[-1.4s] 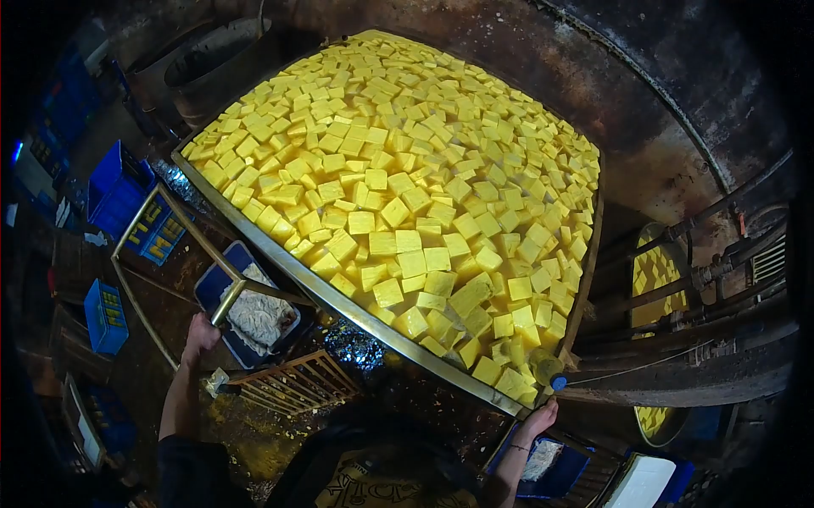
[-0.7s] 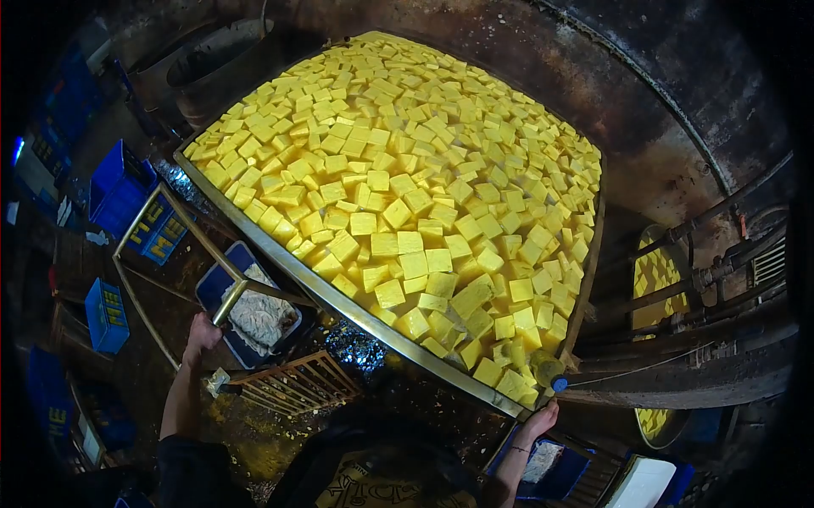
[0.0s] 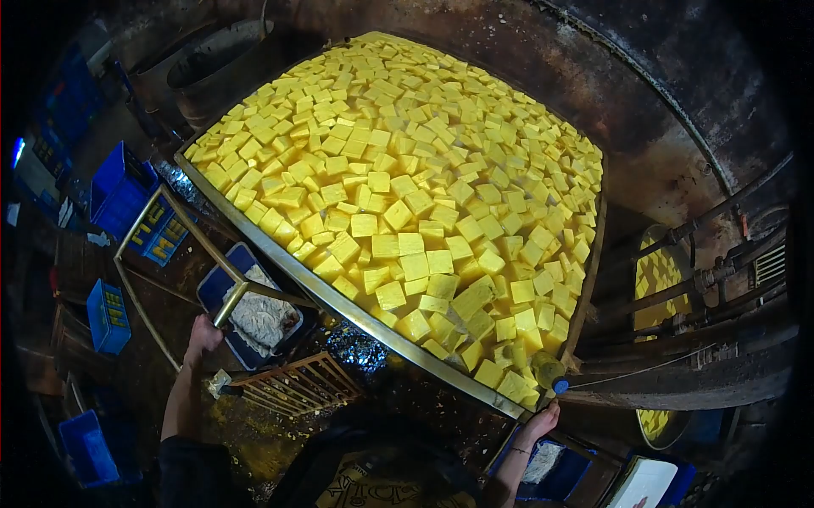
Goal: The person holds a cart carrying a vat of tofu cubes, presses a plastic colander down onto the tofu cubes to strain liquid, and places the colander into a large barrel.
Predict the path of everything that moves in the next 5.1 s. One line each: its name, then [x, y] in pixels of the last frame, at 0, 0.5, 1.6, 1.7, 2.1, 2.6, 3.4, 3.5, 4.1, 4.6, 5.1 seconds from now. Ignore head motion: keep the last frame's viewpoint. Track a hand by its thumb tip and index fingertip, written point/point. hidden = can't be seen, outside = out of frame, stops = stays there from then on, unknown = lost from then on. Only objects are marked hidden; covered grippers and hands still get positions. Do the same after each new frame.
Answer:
left hand: [223, 324]/[216, 321] [221, 323]/[216, 320] [221, 323]/[218, 318] [222, 325]/[219, 321] [223, 324]/[215, 323] [221, 325]/[214, 323] [223, 324]/[216, 322] [221, 325]/[214, 324] [221, 324]/[217, 321] [226, 325]/[222, 317] [220, 438]/[208, 414]
right hand: [555, 399]/[550, 392] [554, 399]/[550, 392] [554, 399]/[550, 392] [554, 399]/[550, 392] [555, 398]/[551, 391] [555, 398]/[550, 391] [554, 399]/[550, 392] [555, 400]/[550, 392] [556, 398]/[549, 393] [557, 398]/[555, 392] [458, 453]/[456, 450]

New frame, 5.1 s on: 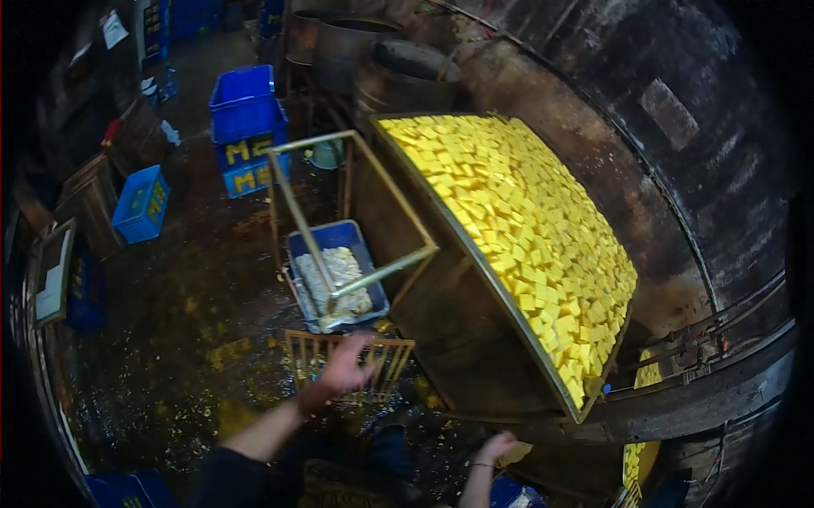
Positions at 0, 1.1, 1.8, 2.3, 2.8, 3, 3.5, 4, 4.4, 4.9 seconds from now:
red plastic colander: hidden hidden [383, 75] [383, 75] [389, 75] [405, 55] [464, 55] [447, 100] [456, 128] [448, 145]
left hand: [375, 359]/[371, 333] [143, 322]/[143, 326] [240, 77]/[241, 80] outside outside outside outside [447, 75]/[450, 90] [452, 107]/[463, 106] [445, 122]/[458, 119]
right hand: [513, 444]/[510, 443] [169, 184]/[170, 190] [289, 90]/[288, 92] [416, 62]/[419, 64] [408, 71]/[410, 74] [420, 53]/[427, 56] [458, 74]/[459, 79] [455, 132]/[462, 139] [473, 157]/[485, 162] [461, 176]/[474, 178]

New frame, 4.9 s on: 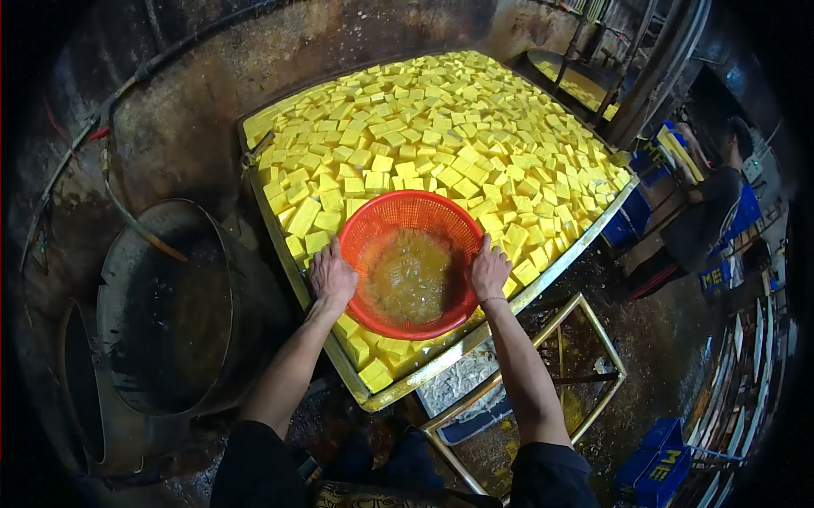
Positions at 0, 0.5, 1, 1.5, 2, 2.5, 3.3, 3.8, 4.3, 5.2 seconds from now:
red plastic colander: [410, 264] [420, 176] [451, 184] [493, 214] [489, 220] [492, 121] [349, 186] [359, 199] [369, 155] [462, 180]
left hand: [343, 261]/[333, 233] [336, 147]/[327, 123] [375, 147]/[368, 121] [432, 190]/[421, 162] [431, 197]/[423, 176] [429, 92]/[414, 64] [295, 175]/[292, 147] [304, 192]/[303, 163] [311, 144]/[308, 116] [396, 156]/[394, 119]
right hand: [480, 253]/[488, 234] [528, 174]/[543, 164] [542, 189]/[555, 168] [556, 212]/[559, 199] [547, 220]/[551, 204] [576, 131]/[582, 113] [427, 182]/[431, 159] [428, 196]/[433, 174] [453, 146]/[456, 124] [537, 182]/[540, 156]

